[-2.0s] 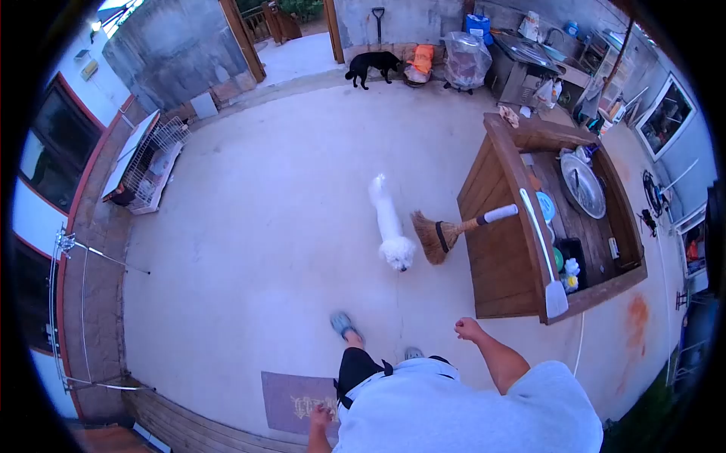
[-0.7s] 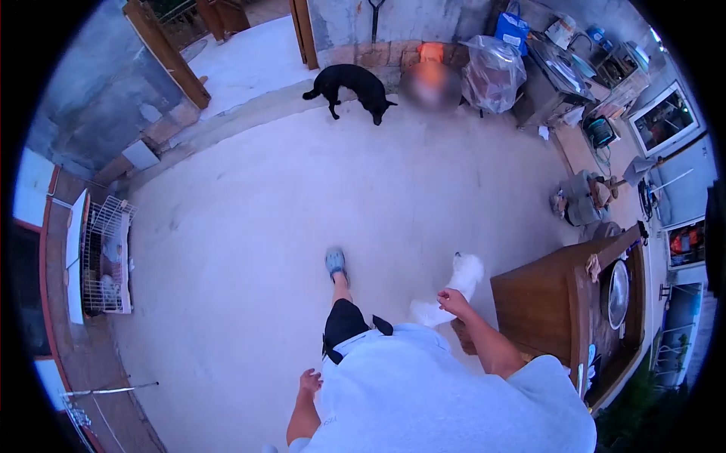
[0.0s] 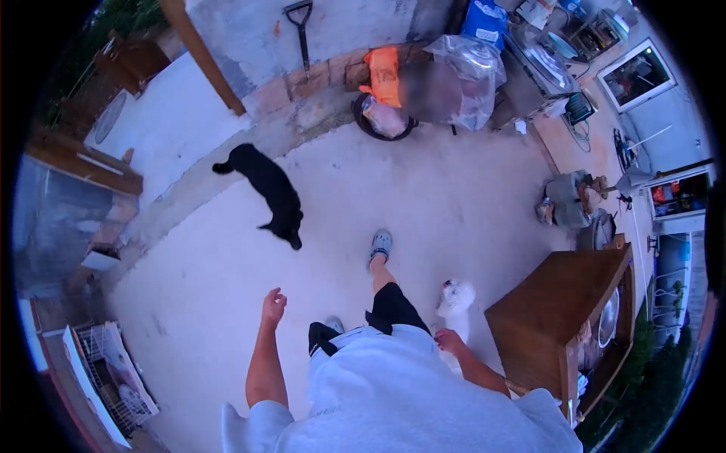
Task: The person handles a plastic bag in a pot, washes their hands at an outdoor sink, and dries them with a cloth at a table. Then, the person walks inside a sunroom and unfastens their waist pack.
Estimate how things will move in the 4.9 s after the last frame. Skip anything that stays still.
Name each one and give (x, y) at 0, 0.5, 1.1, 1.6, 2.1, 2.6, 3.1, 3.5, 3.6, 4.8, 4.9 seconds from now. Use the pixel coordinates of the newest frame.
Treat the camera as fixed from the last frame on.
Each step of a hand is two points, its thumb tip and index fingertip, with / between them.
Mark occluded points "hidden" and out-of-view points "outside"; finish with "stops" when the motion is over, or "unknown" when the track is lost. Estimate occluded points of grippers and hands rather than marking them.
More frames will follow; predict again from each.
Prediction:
orange plastic bag: (383, 76) (383, 76) (383, 76) (384, 79) (404, 87) (391, 116) (393, 118) (394, 124) (395, 125) (394, 131) (394, 133)
black two-handled pot: (383, 117) (383, 117) (383, 117) (383, 117) (383, 117) (380, 115) (378, 125) (383, 132) (383, 134) (383, 138) (382, 141)
left hand: (284, 299)/(279, 290) (314, 209)/(311, 206) (362, 94)/(360, 93) (384, 107)/(380, 104) (375, 101)/(373, 99) (363, 104)/(354, 98) (358, 108)/(352, 108) (362, 120)/(355, 119) (362, 121)/(355, 120) (359, 124)/(350, 120) (359, 125)/(349, 122)
right hand: (435, 339)/(435, 338) (464, 171)/(463, 171) (393, 84)/(400, 87) (384, 70)/(390, 69) (413, 82)/(411, 84) (405, 115)/(418, 114) (415, 125)/(417, 123) (417, 123)/(420, 125) (416, 125)/(419, 127) (418, 136)/(419, 137) (418, 140)/(420, 141)

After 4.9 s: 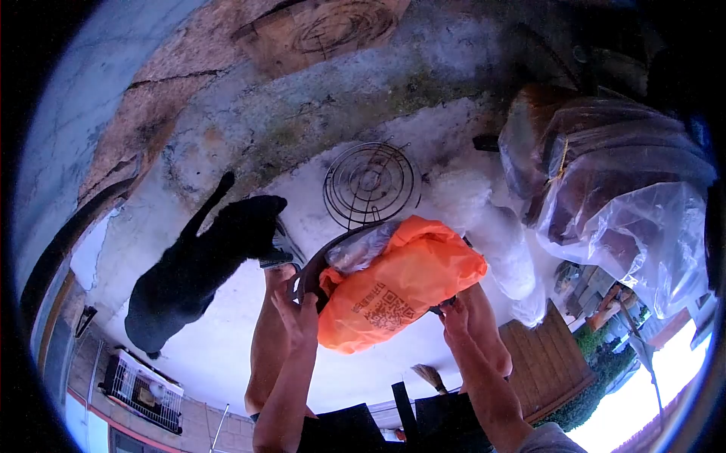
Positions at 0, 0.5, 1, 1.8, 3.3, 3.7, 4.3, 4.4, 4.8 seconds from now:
orange plastic bag: (397, 283) (401, 291) (394, 302) (393, 314) stops
black two-handled pot: (369, 270) (373, 274) (372, 279) (377, 289) (377, 287) (377, 287) (373, 294) stops
left hand: (310, 297)/(285, 280) (309, 301)/(288, 276) (310, 300)/(293, 289) (312, 307)/(303, 299) (313, 303)/(304, 293) (310, 301)/(303, 294) (311, 301)/(303, 292) (312, 301)/(305, 292) (310, 302)/(301, 287)
right hand: (442, 307)/(445, 298) (439, 314)/(442, 306) (433, 324)/(437, 318) (429, 335)/(433, 329) (428, 339)/(431, 332) stops

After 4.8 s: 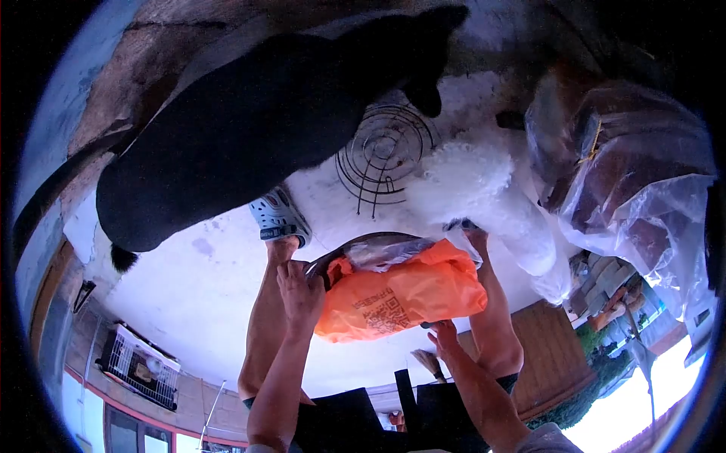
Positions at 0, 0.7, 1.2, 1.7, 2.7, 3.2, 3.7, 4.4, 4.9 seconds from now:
orange plastic bag: (399, 292) (399, 285) (399, 280) (411, 263) (429, 219) (432, 175) (425, 170) (418, 175) (418, 175)
black two-handled pot: (380, 271) (375, 262) (377, 259) (382, 242) (392, 206) (388, 166) (385, 161) (384, 164) (380, 166)
small wooden board: outside outside outside outside outside outside outside outside (372, 35)
left hand: (310, 276)/(301, 258) (296, 271)/(286, 254) (295, 272)/(280, 259) (298, 265)/(283, 250) (308, 232)/(297, 218) (309, 198)/(292, 179) (306, 191)/(293, 172) (331, 223)/(287, 197) (341, 227)/(303, 199)
right hand: (432, 323)/(435, 315) (437, 315)/(441, 307) (441, 311)/(446, 304) (465, 286)/(465, 279) (483, 246)/(484, 243) (491, 208)/(493, 195) (484, 192)/(489, 183) outside (413, 21)/(409, 13)

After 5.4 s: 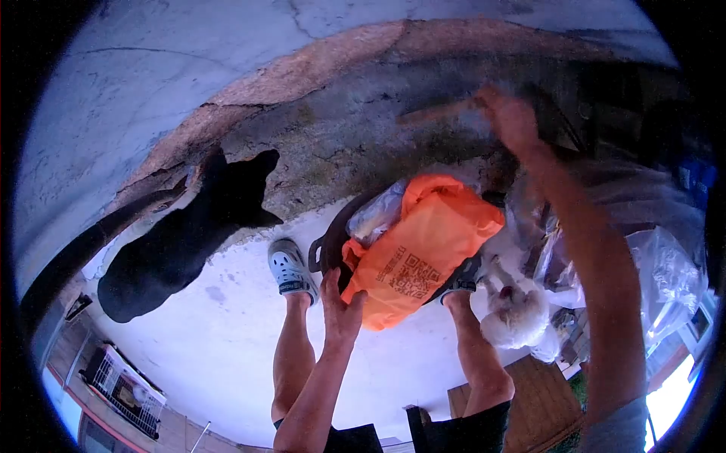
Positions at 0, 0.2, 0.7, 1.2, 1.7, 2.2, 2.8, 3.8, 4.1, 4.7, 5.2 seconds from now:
black two-handled pot: (390, 241) (391, 240) (393, 241) (401, 254) stops
small wooden board: (442, 111) (472, 92) (481, 92) (475, 101) (475, 101) hidden hidden hidden hidden hidden hidden
right hand: (489, 108)/(482, 97) (508, 77)/(500, 65) (496, 79)/(494, 69) (427, 225)/(430, 206) (449, 411)/(451, 401) (482, 440)/(484, 435) outside outside outside outside outside

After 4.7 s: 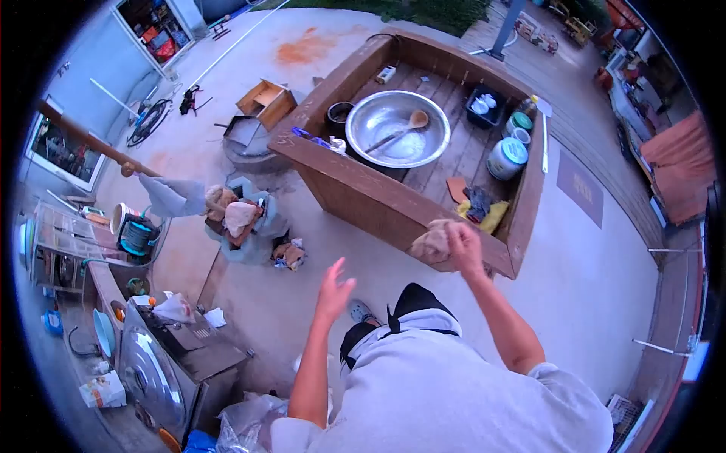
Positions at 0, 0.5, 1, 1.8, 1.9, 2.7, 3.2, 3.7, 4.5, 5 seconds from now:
pinkish-beige cloth: (434, 242) (368, 212) (364, 194) (367, 190) (380, 175) (338, 190) (341, 215) (292, 222) (429, 194) (428, 208)
left hand: (352, 285)/(343, 264) (355, 217)/(352, 203) (366, 200)/(359, 177) (384, 212)/(359, 159) (384, 230)/(385, 184) (355, 193)/(339, 166) (324, 211)/(336, 208) (261, 217)/(274, 202) (339, 242)/(343, 235) (309, 321)/(308, 319)
right hand: (451, 229)/(447, 232) (384, 186)/(378, 193) (394, 159)/(385, 143) (369, 154)/(354, 166) (390, 145)/(374, 153) (363, 160)/(332, 169) (306, 196)/(266, 233) (341, 232)/(313, 220) (441, 177)/(437, 174) (436, 216)/(435, 197)

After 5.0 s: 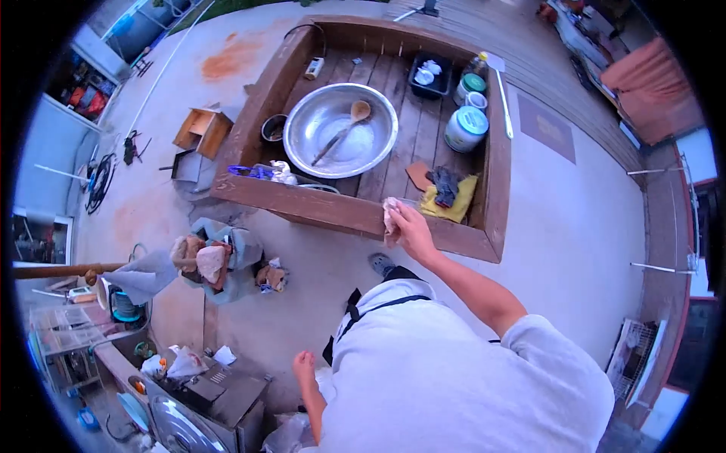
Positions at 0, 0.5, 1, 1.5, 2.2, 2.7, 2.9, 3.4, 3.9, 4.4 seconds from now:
pinkish-beige cloth: (391, 220) (394, 216) (393, 218) (382, 232) (385, 232) (384, 231) (385, 232) (386, 230) (385, 233) (377, 243)
left hand: (309, 354)/(307, 351) (324, 367)/(324, 365) (322, 362)/(321, 359) (331, 368)/(334, 368) (329, 369)/(330, 368) (329, 365)/(329, 365) (331, 368)/(331, 368) (332, 363)/(330, 362) (328, 367)/(325, 366) (342, 376)/(337, 378)
right hand: (401, 230)/(395, 211) (405, 228)/(401, 211) (403, 229)/(399, 212) (394, 233)/(384, 219) (390, 233)/(388, 219) (391, 231)/(389, 219) (392, 230)/(389, 219) (392, 231)/(389, 217) (393, 224)/(392, 210) (327, 256)/(315, 251)

